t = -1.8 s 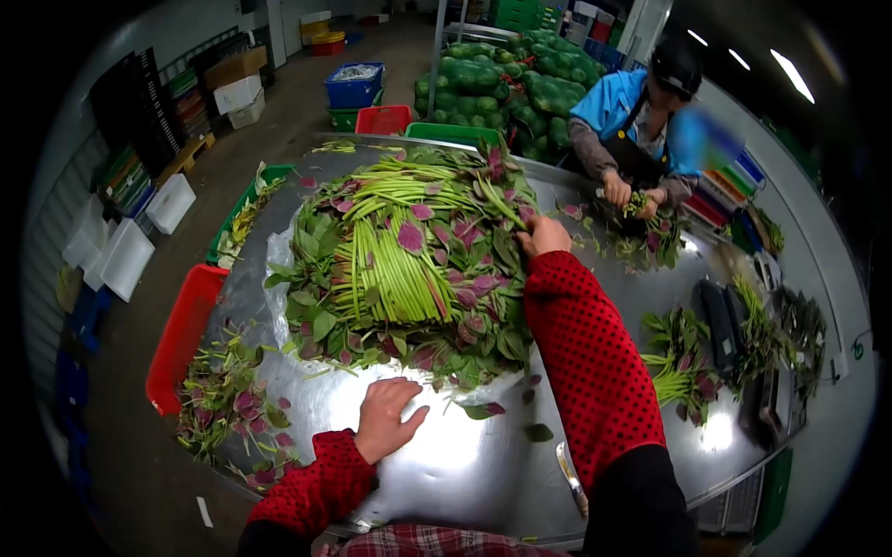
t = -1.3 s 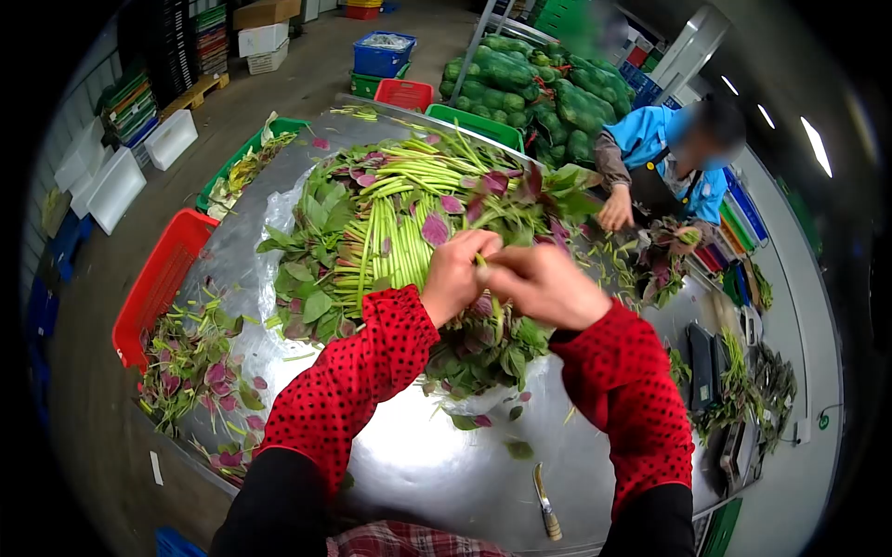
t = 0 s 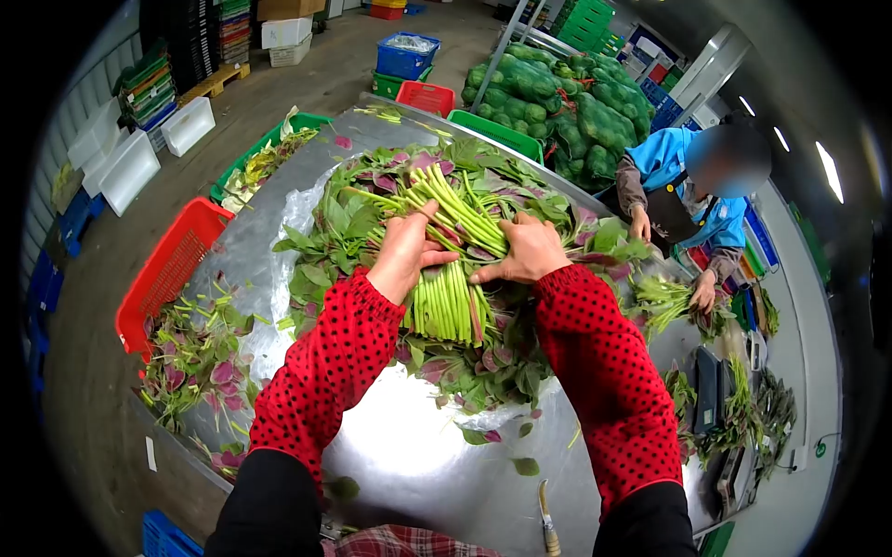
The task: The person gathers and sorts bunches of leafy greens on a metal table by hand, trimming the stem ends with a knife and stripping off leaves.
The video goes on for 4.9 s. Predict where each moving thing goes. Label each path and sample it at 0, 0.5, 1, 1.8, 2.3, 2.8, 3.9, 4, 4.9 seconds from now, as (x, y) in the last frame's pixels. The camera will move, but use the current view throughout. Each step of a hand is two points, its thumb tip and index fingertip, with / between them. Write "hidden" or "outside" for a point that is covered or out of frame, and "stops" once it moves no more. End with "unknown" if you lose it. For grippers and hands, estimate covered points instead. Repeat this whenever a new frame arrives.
curved knife with wooden handle: (548, 521) (548, 521) (548, 521) (548, 521) (548, 521) (548, 521) (403, 425) (417, 474) (451, 457)
bunch of green and purple leafy greens: (474, 227) (489, 346) (403, 447) (464, 451) (466, 454) (332, 397) (308, 411) (304, 407) (341, 457)
left hand: (431, 202)/(445, 213) (446, 379)/(447, 340) (411, 465)/(426, 426) (435, 488)/(432, 468) (452, 490)/(433, 473) (362, 457)/(369, 441) (383, 451)/(371, 441) (384, 453)/(370, 442) (378, 481)/(379, 468)
right hand: (479, 284)/(505, 231) (488, 373)/(499, 350) (430, 441)/(441, 382) (472, 432)/(487, 398) (454, 445)/(477, 393) (541, 469)/(559, 448) (409, 462)/(416, 457) (416, 492)/(423, 489) (425, 478)/(429, 474)

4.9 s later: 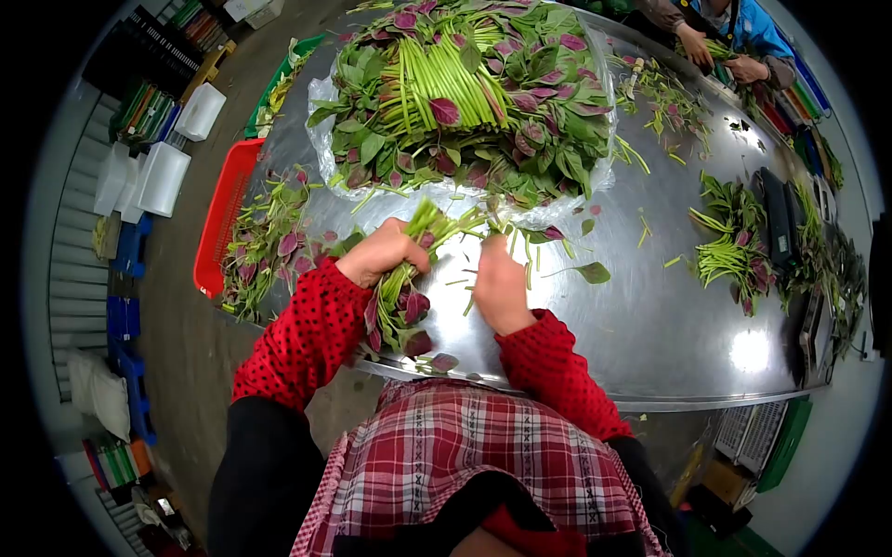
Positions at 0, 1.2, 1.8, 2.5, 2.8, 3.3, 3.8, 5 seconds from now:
curved knife with wooden handle: (495, 230) hidden (657, 325) stops
bunch of green and purple leafy greens: (401, 276) (408, 256) (526, 250) (421, 306) (469, 295) (480, 265) (463, 273) (421, 251)
left hand: (424, 265)/(424, 254) (362, 214)/(362, 195) (472, 205)/(476, 184) (383, 290)/(411, 262) (484, 227)/(504, 224) (501, 262)/(477, 234) (483, 289)/(432, 265) (424, 256)/(413, 245)
right hand: (472, 256)/(477, 254) (661, 230)/(676, 240) (605, 251)/(604, 245) (441, 315)/(433, 197) (467, 326)/(460, 315) (465, 260)/(460, 256) (440, 294)/(450, 280) (495, 347)/(499, 336)

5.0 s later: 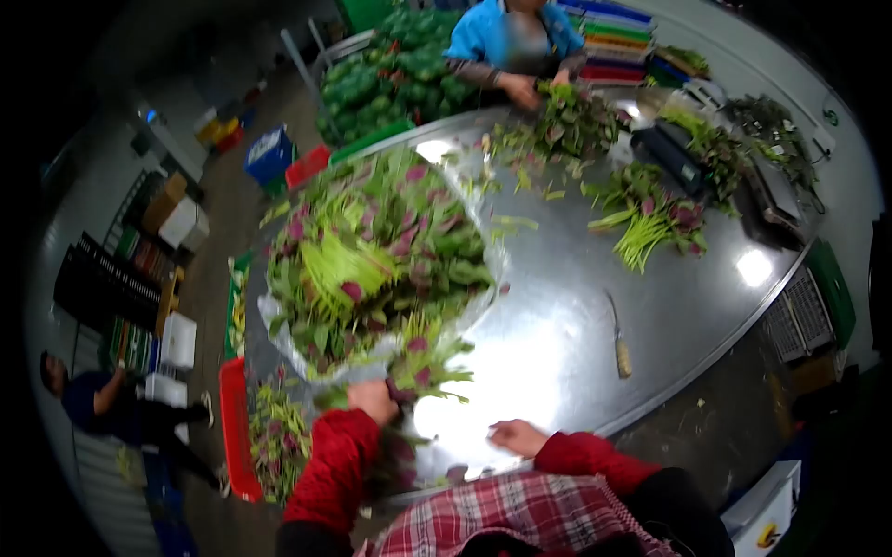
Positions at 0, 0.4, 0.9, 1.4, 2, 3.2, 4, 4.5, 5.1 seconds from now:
bunch of green and purple leafy greens: (390, 397) (347, 412) (331, 417) (355, 410) (345, 416) (362, 459) (355, 463) (354, 460) (369, 462)
left hand: (394, 400)/(383, 395) (348, 420)/(343, 409) (331, 430)/(330, 421) (349, 414)/(346, 403) (346, 416)/(342, 401) (367, 485)/(374, 462) (358, 488)/(368, 452) (346, 499)/(373, 449) (381, 484)/(400, 459)
right hand: (486, 439)/(489, 429) (516, 427)/(519, 420) (514, 425)/(520, 422) (398, 410)/(406, 407) (422, 381)/(427, 385) (401, 408)/(406, 402) (412, 407)/(407, 402) (438, 374)/(437, 377) (383, 429)/(391, 411)

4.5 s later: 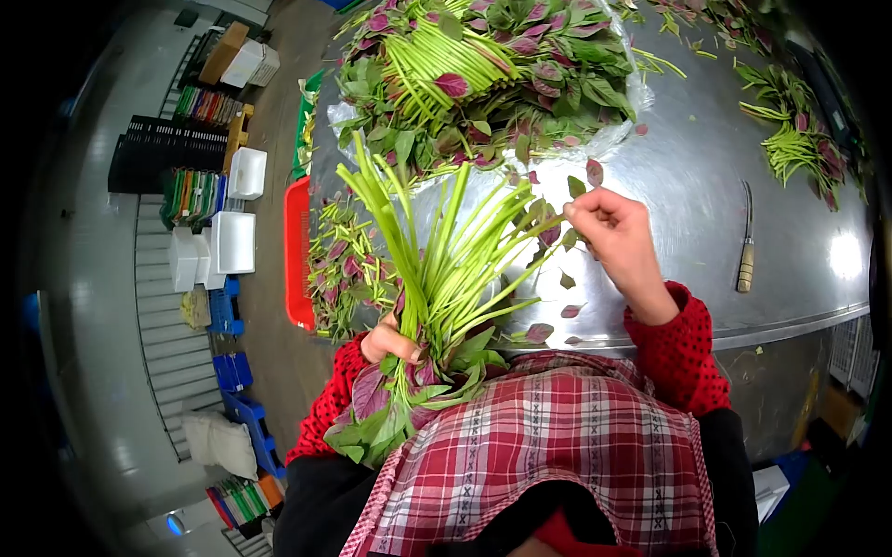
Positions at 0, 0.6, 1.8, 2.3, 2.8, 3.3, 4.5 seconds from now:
bunch of green and purple leafy greens: (425, 313) (446, 317) (442, 330) (475, 353) (534, 260) (533, 270) (531, 236)
left hand: (404, 362)/(452, 295) (456, 353)/(486, 317) (422, 368)/(457, 325) (430, 339)/(465, 324) (528, 316)/(544, 309) (549, 327)/(549, 303) (533, 314)/(533, 324)
right hand: (568, 211)/(565, 215) (483, 283)/(500, 256) (594, 256)/(595, 244) (579, 387)/(562, 373) (525, 339)/(518, 316) (541, 349)/(535, 338) (542, 253)/(547, 257)

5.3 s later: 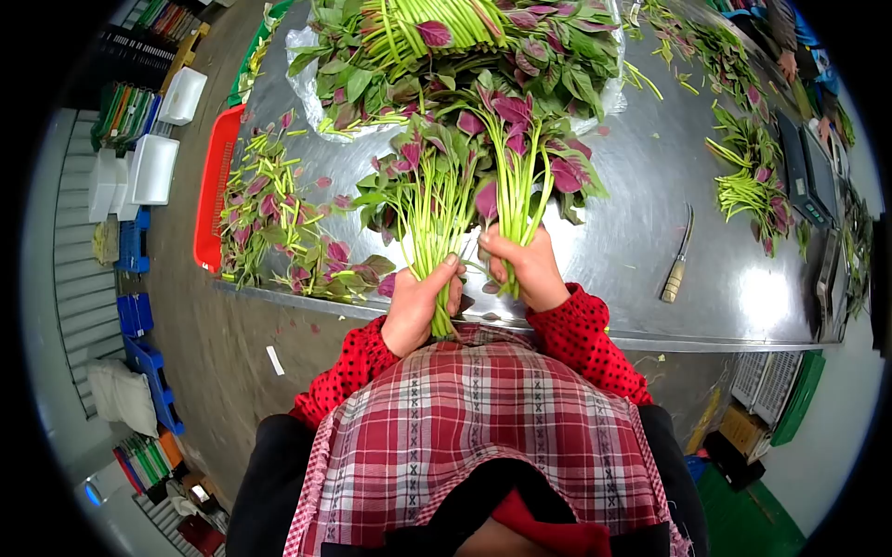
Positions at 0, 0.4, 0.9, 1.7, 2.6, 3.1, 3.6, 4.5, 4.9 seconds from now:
bunch of green and purple leafy greens: (471, 206) (474, 179) (455, 112) (506, 154) (474, 194) (484, 206) (474, 212) (477, 213) (471, 201)
left hand: (453, 257)/(460, 270) (395, 228)/(401, 249) (297, 111)/(308, 127) (299, 183)/(300, 185) (460, 237)/(455, 236) (472, 281)/(471, 263) (464, 272)/(461, 260) (455, 276)/(453, 275) (482, 241)/(475, 220)
right hand: (485, 237)/(486, 239) (535, 257)/(530, 238) (578, 170)/(576, 191) (496, 243)/(497, 248) (492, 249)/(492, 247) (490, 259)/(489, 256) (488, 260)/(481, 259) (484, 269)/(483, 271) (474, 285)/(474, 284)

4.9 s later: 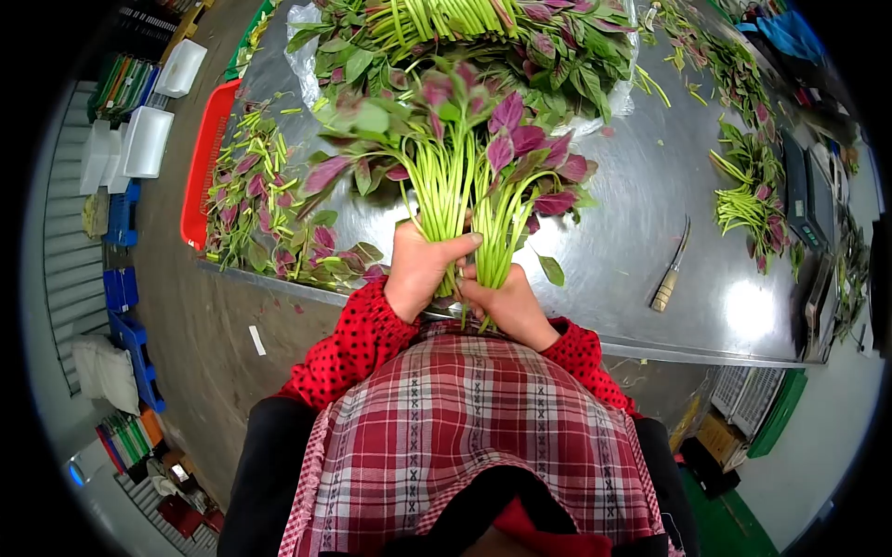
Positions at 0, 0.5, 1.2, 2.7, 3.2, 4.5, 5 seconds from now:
bunch of green and purple leafy greens: (467, 195) (463, 200) (468, 219) (575, 141) (618, 178) (765, 232) (765, 232)
left hand: (476, 238)/(470, 215) (444, 258)/(445, 240) (452, 280)/(452, 278) (427, 267)/(418, 269) (461, 278)/(458, 271) (301, 167)/(290, 151) outside
right hand: (464, 283)/(464, 281) (463, 275)/(464, 279) (437, 322)/(432, 293) (510, 242)/(504, 233) (662, 268)/(660, 240) (711, 191)/(720, 190) (467, 12)/outside

